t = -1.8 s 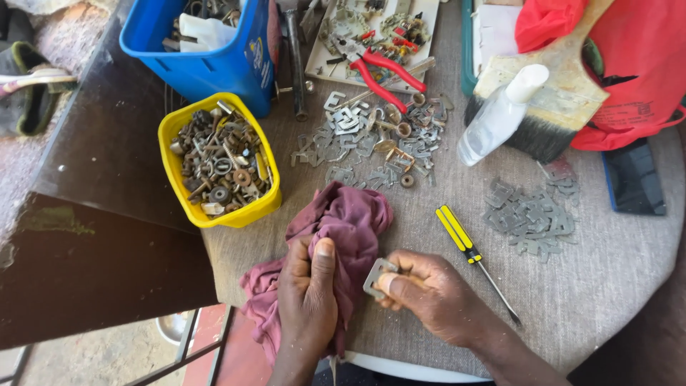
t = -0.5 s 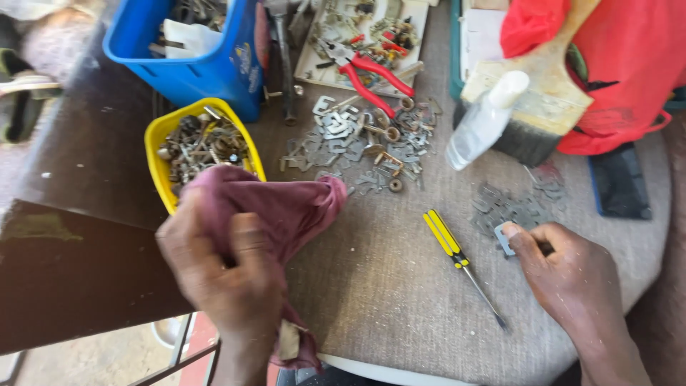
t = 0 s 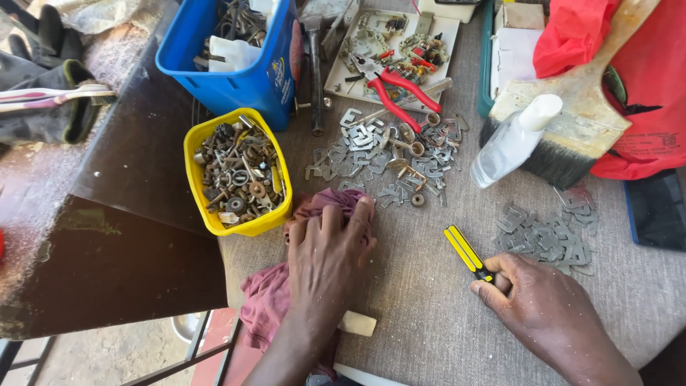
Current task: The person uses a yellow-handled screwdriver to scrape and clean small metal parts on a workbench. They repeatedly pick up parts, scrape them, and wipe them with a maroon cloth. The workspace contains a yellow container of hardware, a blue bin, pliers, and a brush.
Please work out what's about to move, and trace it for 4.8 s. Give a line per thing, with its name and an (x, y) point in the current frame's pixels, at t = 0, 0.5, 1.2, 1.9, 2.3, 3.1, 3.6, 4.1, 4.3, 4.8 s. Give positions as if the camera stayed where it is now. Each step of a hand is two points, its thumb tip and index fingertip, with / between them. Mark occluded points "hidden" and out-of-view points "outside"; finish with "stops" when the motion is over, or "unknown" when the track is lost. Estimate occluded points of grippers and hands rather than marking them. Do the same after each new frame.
maroon cloth: (284, 273) (268, 284) (303, 277) stops
yellow-handled screwdriver: (483, 276) (511, 268) (538, 285) (551, 286) (578, 297) (586, 333) (536, 369) (520, 369) (515, 365) (512, 359)
E-shaped gray metal plate: hidden hidden hidden hidden (395, 187) (435, 296) (439, 295) (438, 291) stops
left hand: (369, 240)/(363, 206) (336, 227)/(327, 223) (342, 191)/(344, 187) (349, 189)/(340, 187) (385, 206)/(383, 206) (435, 303)/(421, 293) (442, 299)/(429, 289) stops
right hand: (478, 291)/(488, 283) (519, 284)/(503, 272) (531, 300)/(526, 286) (542, 300)/(535, 284) (563, 308)/(560, 277) (529, 326)/(538, 313) (484, 333)/(503, 346) (476, 335)/(500, 350) (474, 331)/(495, 346) (471, 327)/(487, 336)

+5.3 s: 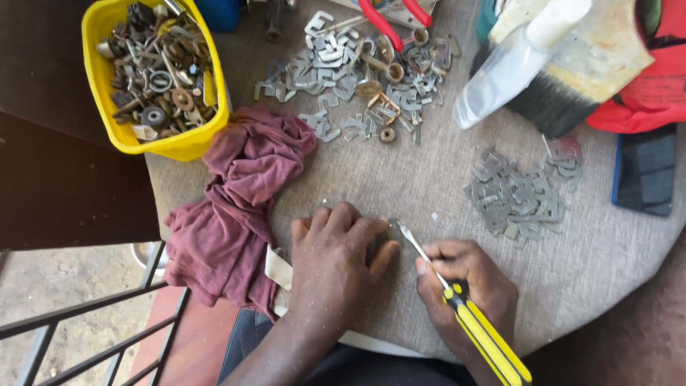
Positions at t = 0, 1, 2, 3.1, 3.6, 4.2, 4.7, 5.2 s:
yellow-handled screwdriver: (454, 296) (447, 290) (452, 307) (439, 294) (443, 296) (491, 317) (490, 312) (459, 309)
left hand: (392, 241)/(382, 228) (393, 242)/(381, 230) (392, 244)/(383, 222) (392, 244)/(381, 220) (388, 247)/(379, 219) (383, 245)/(382, 224) (394, 243)/(380, 245) (385, 239)/(376, 243)
right hand: (418, 261)/(433, 271) (415, 257)/(430, 264) (414, 267)/(432, 277) (405, 267)/(422, 276) (407, 267)/(421, 277) (444, 277)/(456, 285) (445, 276)/(459, 283) (418, 279)/(435, 290)

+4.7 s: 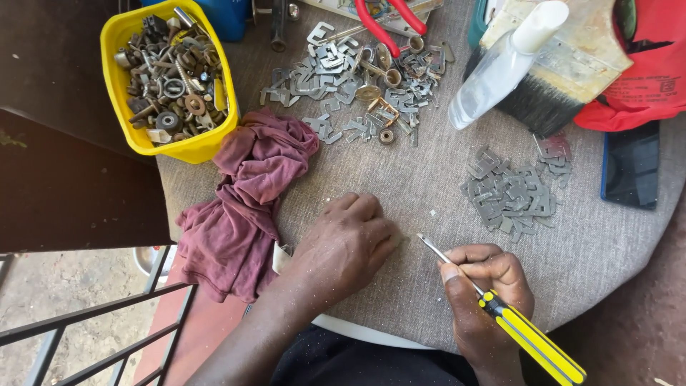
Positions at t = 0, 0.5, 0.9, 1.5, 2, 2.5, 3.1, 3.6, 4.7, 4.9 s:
yellow-handled screwdriver: (491, 303) (461, 301) (462, 292) (455, 287) (451, 284) (462, 294) (469, 321) (447, 294) (497, 305) (489, 308)
E-shaped gray metal plate: (395, 235) (394, 236) (396, 237) (394, 233) (394, 236) (393, 234) (392, 242) (394, 236) (395, 251) (393, 251)
left hand: (398, 241)/(385, 243) (389, 238)/(381, 242) (390, 240)/(376, 253) (389, 238)/(376, 249) (390, 239)/(378, 248) (389, 238)/(379, 246) (388, 239)/(379, 248) (390, 238)/(376, 247) (385, 245)/(402, 233) (392, 251)/(391, 238)
right hand: (448, 271)/(460, 278) (422, 274)/(438, 284) (422, 266)/(438, 275) (421, 264)/(432, 271) (416, 259)/(431, 265) (425, 269)/(435, 278) (427, 280)/(437, 288) (415, 265)/(427, 270) (457, 264)/(472, 273) (447, 278)/(457, 273)

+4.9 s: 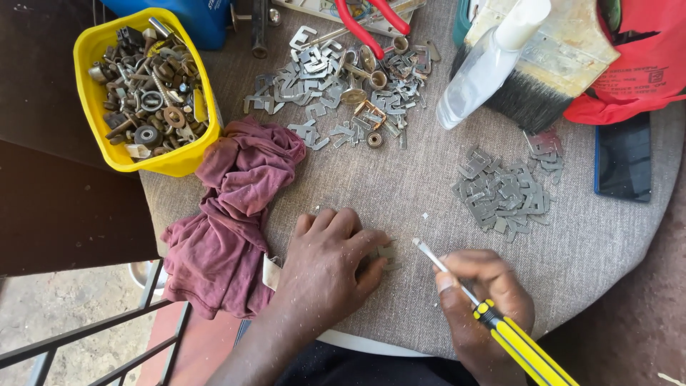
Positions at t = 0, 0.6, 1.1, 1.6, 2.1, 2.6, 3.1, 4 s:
yellow-handled screwdriver: (487, 313) (453, 315) (484, 330) (456, 332) (456, 316) (458, 309) (450, 318) (453, 313)
E-shaped gray metal plate: (386, 256) (384, 247) (393, 259) (398, 251) (398, 251) (398, 249) (397, 252) (395, 241)
right hand: (442, 283)/(452, 278) (413, 287)/(417, 288) (441, 292)/(448, 283) (421, 292)/(423, 292) (427, 284)/(427, 282) (427, 283)/(428, 283) (426, 291)/(427, 288) (418, 280)/(420, 279)

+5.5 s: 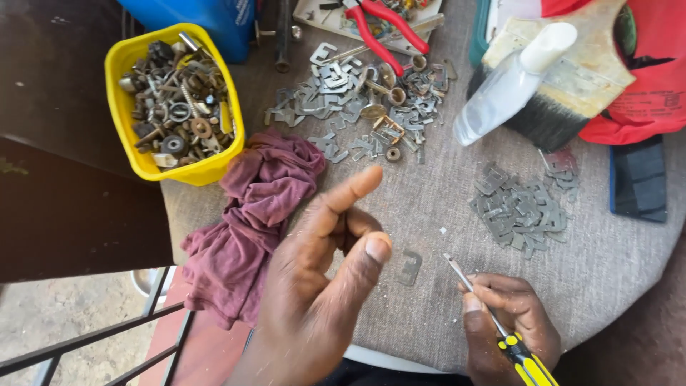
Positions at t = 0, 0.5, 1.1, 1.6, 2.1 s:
yellow-handled screwdriver: (512, 346) (512, 341) (465, 349) (468, 342) (463, 331)
E-shaped gray metal plate: (408, 268) (399, 267) (393, 266) (398, 265) (395, 257)
left hand: (381, 244)/(374, 175) (407, 270)/(424, 265) (399, 268)/(392, 256) (406, 272)/(396, 252) (404, 272)/(395, 251)
right hand: (471, 296)/(475, 299) (471, 292)/(477, 292) (429, 313)/(432, 310) (429, 305)/(432, 303) (430, 303)/(431, 301)

